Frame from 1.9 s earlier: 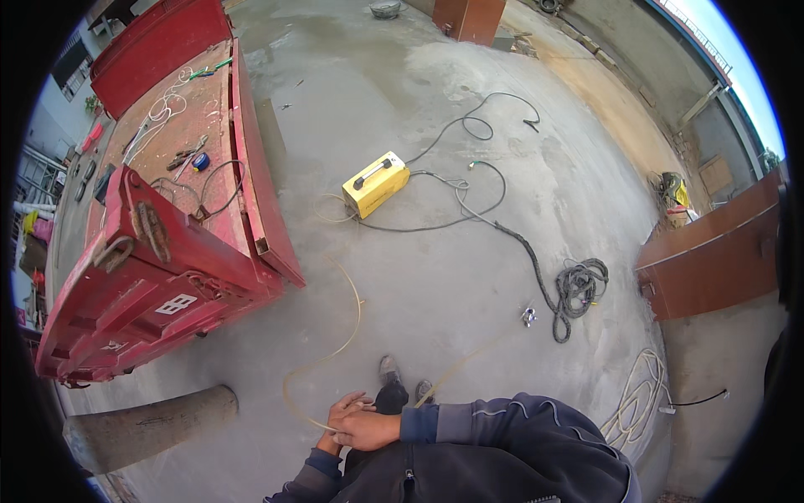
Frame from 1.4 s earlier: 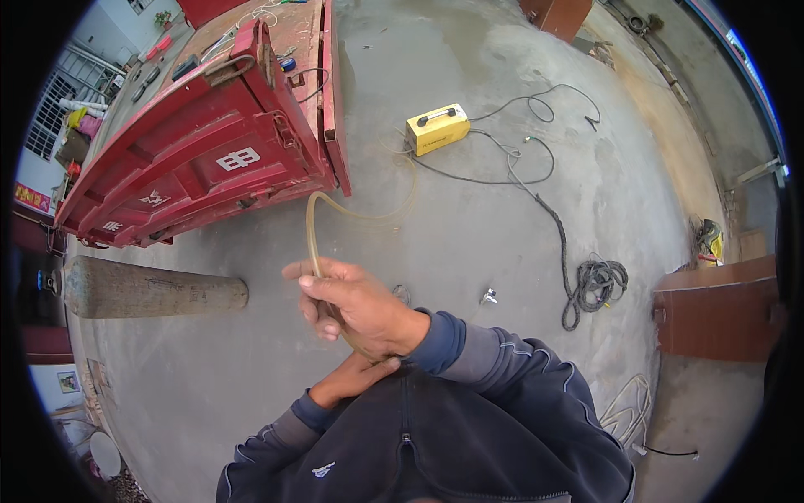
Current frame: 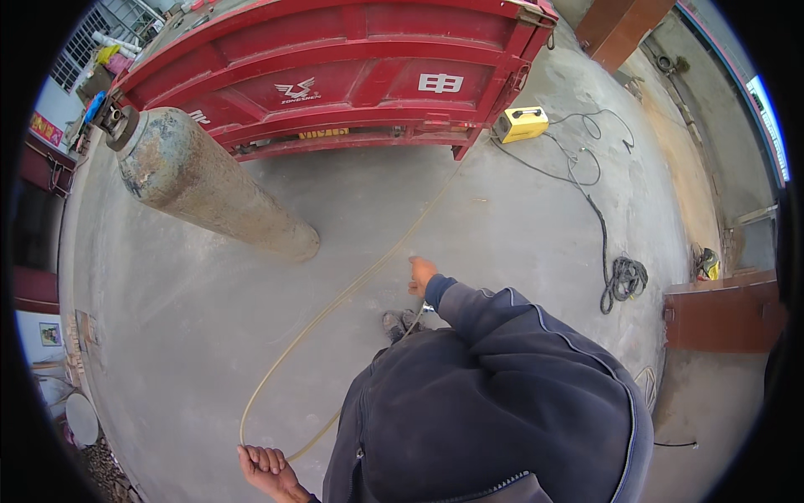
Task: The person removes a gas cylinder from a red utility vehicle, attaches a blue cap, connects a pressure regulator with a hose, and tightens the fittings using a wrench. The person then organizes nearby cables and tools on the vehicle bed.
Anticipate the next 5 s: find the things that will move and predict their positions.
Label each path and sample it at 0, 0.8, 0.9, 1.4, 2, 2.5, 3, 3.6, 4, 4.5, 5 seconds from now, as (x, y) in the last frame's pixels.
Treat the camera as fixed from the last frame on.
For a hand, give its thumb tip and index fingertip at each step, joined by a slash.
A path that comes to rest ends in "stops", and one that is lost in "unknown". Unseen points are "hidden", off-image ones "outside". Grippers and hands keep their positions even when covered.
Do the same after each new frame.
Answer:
translucent yellow gas hose: (320, 314) (266, 344) (261, 349) (274, 376) (263, 409) (199, 431) (165, 438) (185, 379) (155, 376) (200, 359) (265, 446)
chrome pressure regulator with gauge: hidden (349, 347) (340, 360) (352, 392) (328, 429) (247, 444) (205, 436) (221, 434) (240, 441) (292, 433) (233, 444)
yellow portable welding machine: (521, 124) (500, 147) (500, 154) (516, 191) (493, 267) (471, 203) stops
left hand: (235, 448)/(255, 460) (153, 388)/(163, 406) (153, 387)/(161, 405) (180, 416)/(180, 422) (168, 423)/(169, 427) (129, 416)/(134, 421) (104, 435)/(114, 443) (121, 445)/(132, 449) (171, 435)/(184, 424) (207, 440)/(224, 418) (240, 396)/(254, 396)
right hand: (408, 258)/(412, 265) (407, 305)/(398, 312) (406, 324)/(398, 331) (390, 406)/(379, 408) (361, 446)/(353, 447) (277, 470)/(287, 476) (199, 468)/(204, 468) (306, 394)/(307, 389) (319, 422)/(320, 413) (239, 446)/(238, 433) (219, 445)/(215, 431)

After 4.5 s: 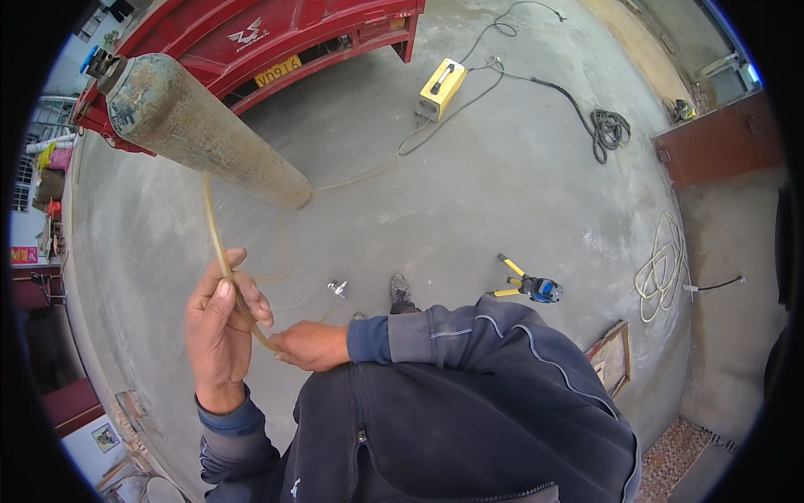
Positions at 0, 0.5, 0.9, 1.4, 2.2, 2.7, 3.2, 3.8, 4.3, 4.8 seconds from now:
translucent yellow gas hose: (211, 216) (297, 222) (172, 265) (413, 245) (164, 213) (160, 121) (145, 125) (153, 191) (164, 56) (164, 160)
chrome pressure regulator with gauge: (338, 288) (263, 315) (193, 339) (255, 276) (94, 197) (136, 100) (124, 158) (132, 202) (113, 161) (145, 208)
gray gas cylinder with blue valve knob: (199, 130) (199, 130) (199, 130) (199, 130) (199, 130) (199, 130) (199, 130) (181, 114) (173, 112) (170, 117)
left hand: (220, 284)/(243, 253) (276, 322)/(291, 319) (306, 311)/(326, 310) (255, 277)/(260, 269) (110, 220)/(119, 211) (138, 133)/(150, 124) (129, 171)/(130, 186) (129, 218)/(143, 219) (96, 174)/(109, 183) (135, 225)/(133, 232)
right hand: (285, 363)/(280, 350) (237, 276)/(234, 281) (147, 195)/(133, 224) (697, 40)/outside (184, 126)/(183, 113) (142, 83)/(147, 74) (136, 24)/(138, 10) (103, 78)/(95, 78) (99, 64)/(88, 85) (95, 90)/(83, 93)

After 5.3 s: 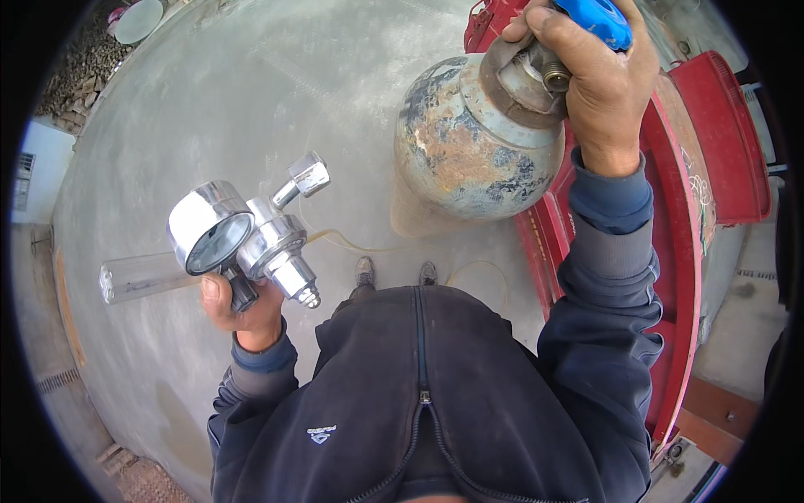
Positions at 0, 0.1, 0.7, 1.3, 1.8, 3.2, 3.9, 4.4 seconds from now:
translucent yellow gas hose: (337, 235) (335, 235) (528, 352) (592, 299) (516, 269) hidden hidden hidden
chrome pressure regulator with gauge: (251, 241) (252, 237) (419, 183) (415, 207) (470, 185) (503, 144) (511, 153) (511, 152)
gray gas cylinder with blue valve knob: (475, 145) (476, 150) (502, 171) (502, 174) (518, 165) (550, 233) stops
left hand: (192, 286)/(218, 218) (189, 277)/(216, 211) (336, 241)/(368, 193) (341, 287)/(362, 183) (456, 282)/(402, 169) (443, 194)/(476, 197) (455, 208)/(483, 206) (463, 207)/(478, 200)
right hand: (546, 6)/outside (552, 15)/outside (551, 38)/(581, 2) (585, 115)/(532, 12) (597, 112)/(522, 17) (572, 113)/(549, 80) (575, 117)/(547, 81) (562, 122)/(548, 86)

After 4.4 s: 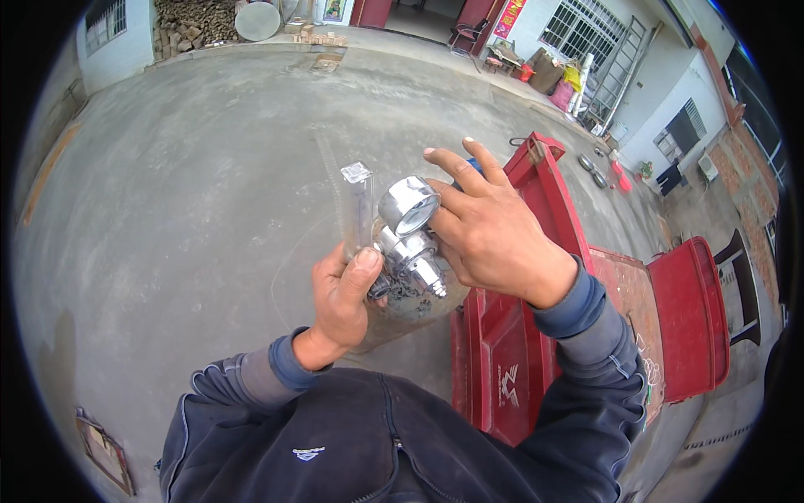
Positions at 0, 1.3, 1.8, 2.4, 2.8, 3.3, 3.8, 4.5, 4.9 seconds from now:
translucent yellow gas hose: hidden hidden hidden hidden (398, 299) (396, 215) (408, 165) (421, 182) (425, 174)
chrome pressure regulator with gauge: (404, 239) (410, 242) (407, 243) (411, 240) (410, 237) (434, 164) (482, 164) (503, 182) (501, 178)
gray gas cylinder with blue valve knob: (415, 308) (415, 308) (415, 308) (415, 308) (443, 270) (442, 212) (439, 218) (424, 230) (420, 211)
left hand: (364, 247)/(382, 265) (365, 260)/(386, 274) (353, 260)/(381, 276) (363, 256)/(385, 270) (356, 240)/(375, 239) (385, 115)/(408, 138) (475, 131)/(482, 159) (520, 143)/(536, 169) (512, 149)/(521, 172)
right hand: (449, 237)/(442, 213) (453, 237)/(451, 222) (450, 229)/(444, 213) (468, 229)/(438, 182) (447, 202)/(457, 157) (484, 145)/(507, 131) (523, 179)/(541, 186) (499, 204)/(551, 222) (488, 201)/(549, 217)

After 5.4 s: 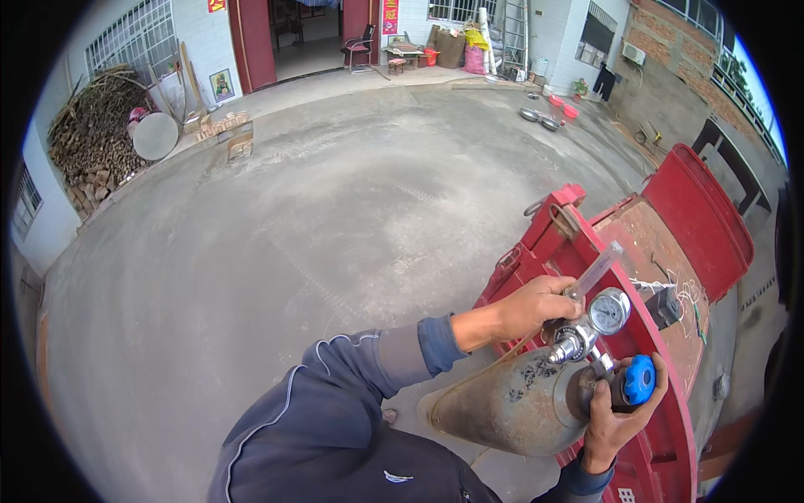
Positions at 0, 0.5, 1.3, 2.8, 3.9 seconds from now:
translucent yellow gas hose: (484, 373) (486, 387) (489, 412) (484, 379) (491, 366)
chrome pressure regulator with gauge: (578, 337) (601, 367) (550, 346) (563, 350) (565, 347)
gray gas cylinder with blue valve knob: (521, 402) (530, 420) (534, 415) (514, 413) (514, 413)
left hand: (577, 309)/(578, 313) (598, 341)/(594, 343) (546, 318)/(561, 314) (563, 320)/(565, 322) (566, 316)/(564, 322)
right hand: (603, 386)/(657, 353) (626, 406)/(673, 377) (599, 405)/(641, 363) (587, 397)/(596, 381) (584, 395)/(593, 385)

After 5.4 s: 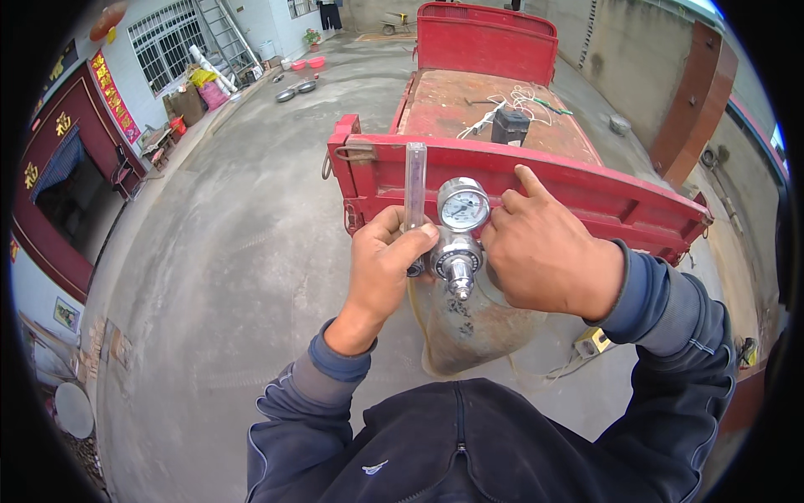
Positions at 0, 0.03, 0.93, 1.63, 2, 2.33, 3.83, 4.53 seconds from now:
translucent yellow gas hose: (418, 327) (419, 327) (437, 328) (430, 328) (428, 331) (421, 329) (417, 332) (427, 331)

